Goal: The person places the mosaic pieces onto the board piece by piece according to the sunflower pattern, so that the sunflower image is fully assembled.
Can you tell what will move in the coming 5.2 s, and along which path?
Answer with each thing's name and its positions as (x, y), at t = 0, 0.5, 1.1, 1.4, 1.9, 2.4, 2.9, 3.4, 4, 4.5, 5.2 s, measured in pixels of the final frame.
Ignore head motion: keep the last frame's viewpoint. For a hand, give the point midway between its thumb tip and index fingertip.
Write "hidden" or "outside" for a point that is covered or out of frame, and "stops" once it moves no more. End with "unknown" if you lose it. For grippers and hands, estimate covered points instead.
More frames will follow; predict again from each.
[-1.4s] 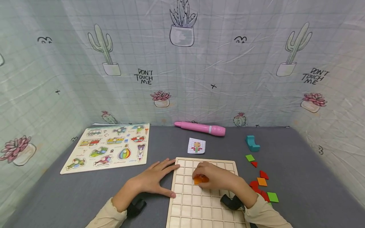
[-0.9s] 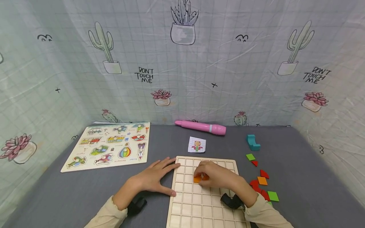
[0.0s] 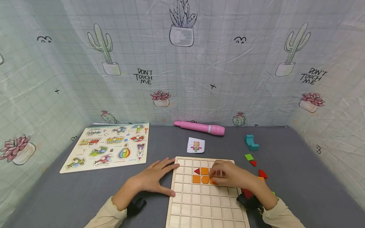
orange square tile: (262, 179) (262, 179) (262, 179) (260, 180) (256, 176) (251, 175) (245, 172) (230, 176) (215, 185) (209, 190) (206, 190)
right hand: (210, 181) (230, 177) (248, 175) (253, 181) (251, 179) (247, 177) (241, 175) (226, 180) (211, 189) (207, 195) (205, 193)

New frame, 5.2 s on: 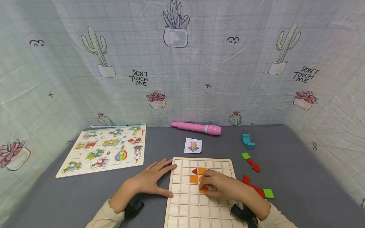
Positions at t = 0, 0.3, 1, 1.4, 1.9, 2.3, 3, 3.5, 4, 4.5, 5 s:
red triangle tile: (250, 161) (250, 161) (250, 161) (250, 162) (249, 162) (249, 162) (247, 164) (245, 166) (233, 171) (221, 182) (215, 188)
right hand: (202, 193) (201, 194) (216, 185) (229, 174) (240, 168) (245, 167) (243, 167) (240, 169) (228, 174) (216, 187) (212, 194)

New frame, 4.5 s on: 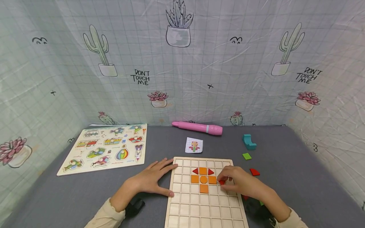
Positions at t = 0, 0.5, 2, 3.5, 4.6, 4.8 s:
red triangle tile: (222, 182) (216, 188) (212, 189) stops
right hand: (217, 187) (213, 194) (221, 185) (235, 182) stops

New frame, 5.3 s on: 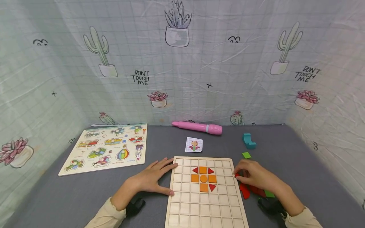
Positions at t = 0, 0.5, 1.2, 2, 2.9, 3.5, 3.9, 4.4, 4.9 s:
red triangle tile: (237, 175) (219, 174) (199, 182) (197, 187) stops
right hand: (233, 178) (216, 178) (196, 187) (194, 192) (193, 191) (201, 188) (215, 185) (230, 173) (241, 161)

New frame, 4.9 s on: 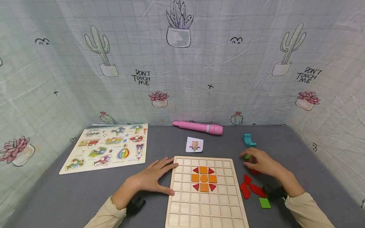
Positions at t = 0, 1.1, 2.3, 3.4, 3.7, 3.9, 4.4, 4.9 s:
green square tile: (247, 156) (250, 161) (221, 180) (208, 199) (205, 199) stops
right hand: (242, 162) (244, 164) (215, 183) (205, 204) (202, 205) (202, 204) (203, 201) (217, 188)

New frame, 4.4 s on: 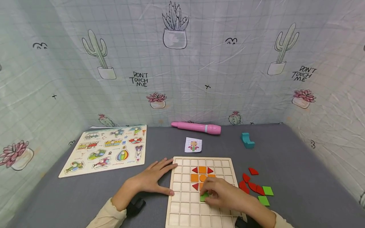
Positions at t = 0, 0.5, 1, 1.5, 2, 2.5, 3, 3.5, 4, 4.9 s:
red quarter-circle tile: (246, 178) (246, 178) (246, 178) (246, 178) (243, 178) (241, 177) (232, 183) (219, 193) (214, 198) (214, 198)
right hand: (202, 200) (216, 187) (234, 179) (242, 181) (242, 181) (240, 179) (230, 186) (217, 196) (214, 202) (212, 202)

